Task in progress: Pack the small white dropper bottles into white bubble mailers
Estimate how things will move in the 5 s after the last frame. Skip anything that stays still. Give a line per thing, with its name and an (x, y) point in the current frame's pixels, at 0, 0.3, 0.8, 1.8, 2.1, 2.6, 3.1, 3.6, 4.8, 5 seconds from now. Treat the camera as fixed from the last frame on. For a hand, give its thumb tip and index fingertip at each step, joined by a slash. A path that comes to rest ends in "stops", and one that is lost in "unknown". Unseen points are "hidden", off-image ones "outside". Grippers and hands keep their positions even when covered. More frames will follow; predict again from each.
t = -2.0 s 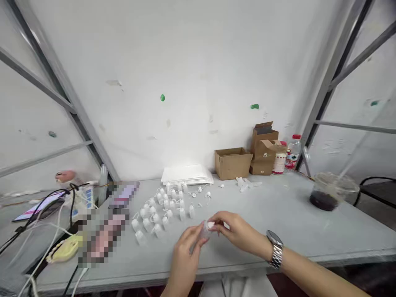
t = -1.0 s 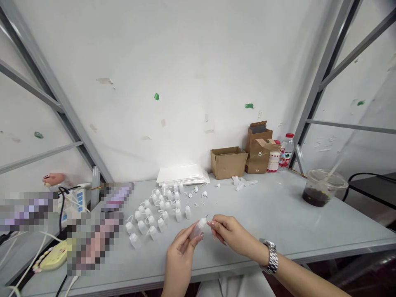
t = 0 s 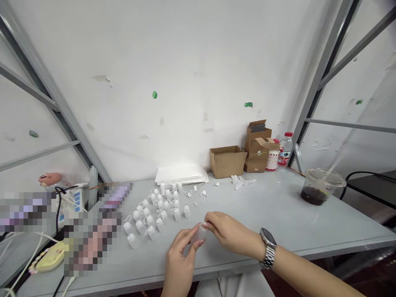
small white dropper bottle: (200, 233) (199, 230) (200, 230) (204, 226) (209, 225) (203, 234) (204, 229) (202, 234) stops
left hand: (202, 238)/(201, 226) (201, 236)/(200, 223) (203, 237)/(200, 225) (200, 229)/(204, 218) (205, 228)/(204, 217) (181, 217)/(183, 211) (180, 221)/(183, 212) (185, 222)/(187, 216) (191, 222)/(192, 218) (194, 223)/(195, 218)
right hand: (205, 223)/(208, 231) (206, 222)/(210, 232) (209, 231)/(209, 245) (210, 235)/(202, 239) (209, 232)/(206, 234) (208, 237)/(209, 233) (211, 235)/(209, 231) (209, 239)/(207, 236) (208, 240)/(207, 239) (208, 239)/(206, 240)

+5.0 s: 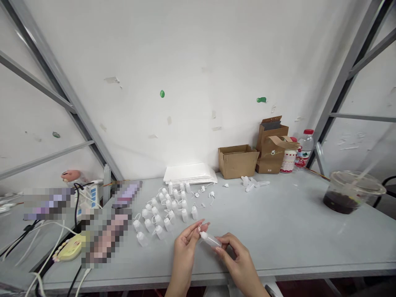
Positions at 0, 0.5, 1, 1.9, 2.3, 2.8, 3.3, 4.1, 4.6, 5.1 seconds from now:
small white dropper bottle: (210, 239) (210, 237) (209, 238) (179, 227) stops
small translucent dropper bottle: hidden hidden hidden hidden hidden (248, 184) (237, 218) (231, 224) (230, 226) (224, 231)
white tethered tip cover: hidden hidden (203, 205) (203, 205) (203, 205) hidden hidden (223, 218) (213, 219) (216, 221)
left hand: (202, 226)/(203, 220) (195, 223)/(202, 224) (211, 235)/(209, 224) (184, 230)/(177, 222) (212, 254)/(209, 237) (210, 205)/(212, 201) (210, 195)/(212, 195) (224, 214)/(224, 212) (218, 216)/(220, 217) (221, 219)/(223, 222)
right hand: (217, 245)/(215, 245) (217, 243)/(215, 243) (217, 242)/(211, 238) (216, 242)/(209, 241) (243, 195)/(240, 195) (253, 187)/(249, 190) (239, 223)/(236, 217) (231, 229)/(228, 224) (229, 232)/(226, 227) (224, 239)/(220, 234)

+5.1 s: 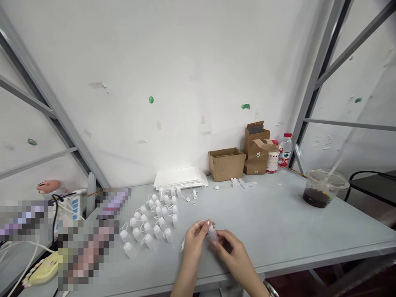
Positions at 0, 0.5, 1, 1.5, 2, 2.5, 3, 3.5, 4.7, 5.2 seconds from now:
small white dropper bottle: (183, 245) hidden hidden hidden (193, 209) (185, 207) stops
small translucent dropper bottle: (213, 233) (216, 234) (203, 239) (185, 254) (178, 262) (174, 264) (178, 247) (208, 237) (208, 237) (207, 240)
white tethered tip cover: (205, 224) (210, 224) (194, 225) (176, 238) (168, 246) (164, 248) (168, 240) (198, 224) (195, 222) (195, 226)
left hand: (210, 221)/(212, 224) (212, 224)/(217, 225) (203, 229)/(205, 231) (184, 238)/(187, 240) (178, 243)/(183, 246) (176, 245)/(180, 249) (178, 235)/(182, 233) (202, 227)/(207, 226) (205, 227)/(210, 225) (202, 226)/(210, 228)
right hand: (213, 241)/(210, 237) (216, 238)/(211, 231) (219, 230)/(211, 228) (193, 244)/(184, 245) (198, 212)/(193, 208) (184, 208)/(186, 208) (199, 223)/(194, 223) (207, 243)/(207, 243) (207, 241)/(205, 236) (207, 247)/(205, 244)

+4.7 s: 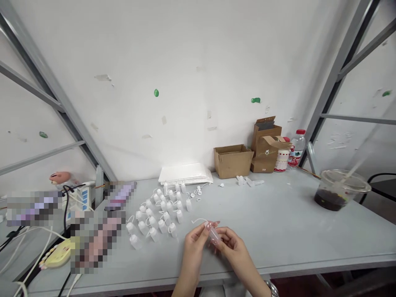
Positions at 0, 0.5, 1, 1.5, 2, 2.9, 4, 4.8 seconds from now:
small translucent dropper bottle: (213, 235) (213, 239) (213, 241) (211, 235) (217, 236) (216, 241) (209, 239) (206, 240)
white tethered tip cover: (200, 220) (202, 224) (200, 226) (205, 221) (214, 221) (209, 228) (203, 220) (196, 244)
left hand: (210, 225)/(216, 224) (208, 224)/(216, 227) (207, 228)/(218, 230) (204, 223)/(212, 222) (218, 227)/(222, 230) (216, 233)/(219, 234) (209, 234)/(210, 227) (208, 238)/(196, 241)
right hand: (213, 239)/(211, 234) (212, 245)/(210, 242) (213, 247)/(211, 247) (216, 236)/(207, 239) (216, 240)/(212, 244) (213, 244)/(213, 247) (211, 246)/(206, 247) (216, 195)/(216, 198)

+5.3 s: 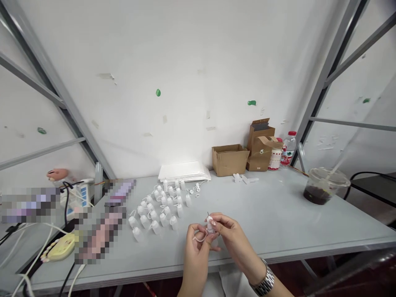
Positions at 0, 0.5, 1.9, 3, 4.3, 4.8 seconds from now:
small translucent dropper bottle: (210, 229) (209, 229) hidden (201, 232) stops
white tethered tip cover: (200, 237) (200, 239) hidden (214, 234) (210, 229) (210, 225)
left hand: (213, 229)/(205, 233) (212, 229)/(206, 232) (198, 233)/(194, 230) (195, 234)/(195, 214) (197, 235)/(198, 215) (198, 235)/(202, 218)
right hand: (212, 220)/(210, 222) (210, 225)/(207, 221) (202, 233)/(205, 236) (213, 227)/(207, 226) (212, 231)/(210, 231) (207, 224)/(213, 238)

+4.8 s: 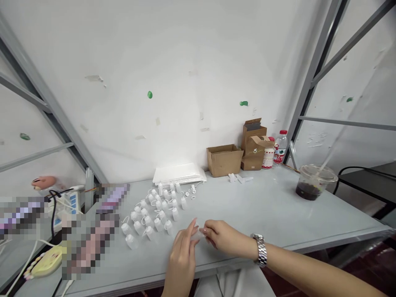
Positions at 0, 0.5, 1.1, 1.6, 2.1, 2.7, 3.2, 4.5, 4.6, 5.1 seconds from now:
small translucent dropper bottle: (197, 234) (201, 236) (193, 225) (203, 227) (199, 232) (198, 238) stops
white tethered tip cover: (205, 228) (205, 224) (185, 214) (196, 212) (183, 221) (185, 223) (187, 222) (186, 224) stops
white needle-tip cap: hidden hidden (191, 218) (200, 218) (194, 225) (192, 231) stops
left hand: (193, 239)/(197, 222) (193, 239)/(192, 217) (196, 227)/(194, 219) (197, 223)/(202, 218) (186, 219)/(184, 216) (183, 218)/(184, 217) stops
right hand: (202, 227)/(209, 241) (207, 236)/(209, 241) (207, 229)/(203, 232) (204, 234)/(199, 238) (201, 240)/(199, 246) (198, 243)/(202, 249) stops

